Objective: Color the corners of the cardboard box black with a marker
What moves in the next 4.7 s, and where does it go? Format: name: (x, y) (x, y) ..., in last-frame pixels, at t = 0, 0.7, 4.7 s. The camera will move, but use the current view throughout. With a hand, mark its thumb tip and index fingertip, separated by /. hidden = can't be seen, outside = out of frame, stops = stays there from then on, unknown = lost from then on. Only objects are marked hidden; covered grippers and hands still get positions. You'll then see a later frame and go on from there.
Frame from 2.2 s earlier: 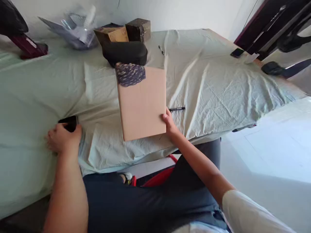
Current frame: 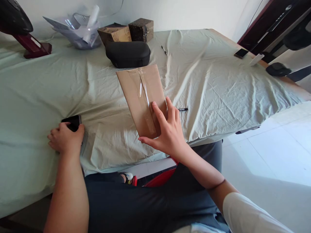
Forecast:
left hand: (83, 124)/(69, 125) (83, 124)/(68, 124) (86, 123)/(59, 122)
right hand: (138, 140)/(152, 103) (171, 112)/(159, 105) unknown

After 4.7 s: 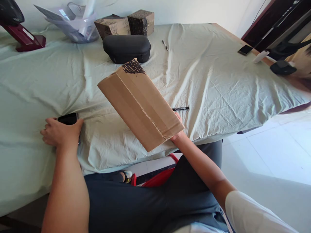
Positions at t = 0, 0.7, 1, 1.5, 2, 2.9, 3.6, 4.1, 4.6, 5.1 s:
cardboard box with a blackened corner: hidden (139, 105) (139, 101) (141, 99) (138, 104) (136, 109) (130, 119) stops
left hand: (83, 121)/(54, 121) (84, 123)/(57, 123) (83, 123)/(62, 124) (90, 128)/(74, 124) unknown

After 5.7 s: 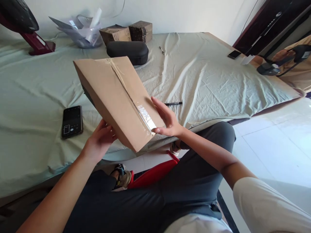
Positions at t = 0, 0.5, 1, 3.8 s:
cardboard box with a blackened corner: (120, 102) (125, 106) (127, 113) hidden
left hand: (112, 126)/(115, 118) (119, 132)/(109, 121) (121, 140)/(93, 120) (81, 122)/(66, 129)
right hand: (155, 135)/(148, 96) (149, 139)/(152, 97) (149, 140)/(151, 101) unknown

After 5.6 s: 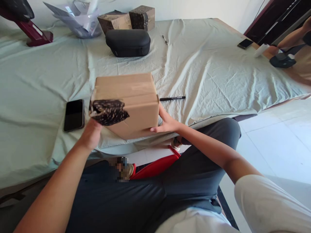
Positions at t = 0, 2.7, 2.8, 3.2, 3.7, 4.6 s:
cardboard box with a blackened corner: (126, 105) (132, 102) (129, 98) (138, 94) (141, 95) (142, 95)
right hand: (151, 133)/(151, 94) (159, 116)/(150, 100) (159, 114)/(149, 102) (156, 110)/(151, 101) stops

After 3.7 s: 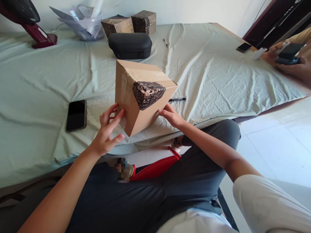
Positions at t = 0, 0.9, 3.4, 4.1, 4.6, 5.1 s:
cardboard box with a blackened corner: (143, 96) (143, 96) (129, 94) (136, 96) (127, 92) (136, 104)
left hand: (123, 135)/(123, 110) (125, 134)/(122, 110) (99, 111)/(112, 113) (117, 125)/(118, 110) (124, 128)/(122, 111) (115, 134)/(126, 118)
right hand: (157, 110)/(153, 103) (157, 110)/(153, 102) (159, 123)/(153, 94) (166, 119)/(155, 94) (158, 126)/(154, 98) (159, 128)/(158, 95)

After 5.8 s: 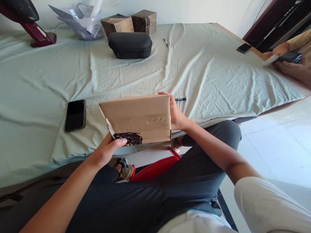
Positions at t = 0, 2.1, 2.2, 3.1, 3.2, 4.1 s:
cardboard box with a blackened corner: (138, 119) (145, 100) (148, 106) (132, 105) stops
black marker: (180, 99) (180, 99) (180, 99) (170, 99) (169, 100) (186, 98)
left hand: (125, 137)/(131, 130) (126, 135)/(130, 113) unknown

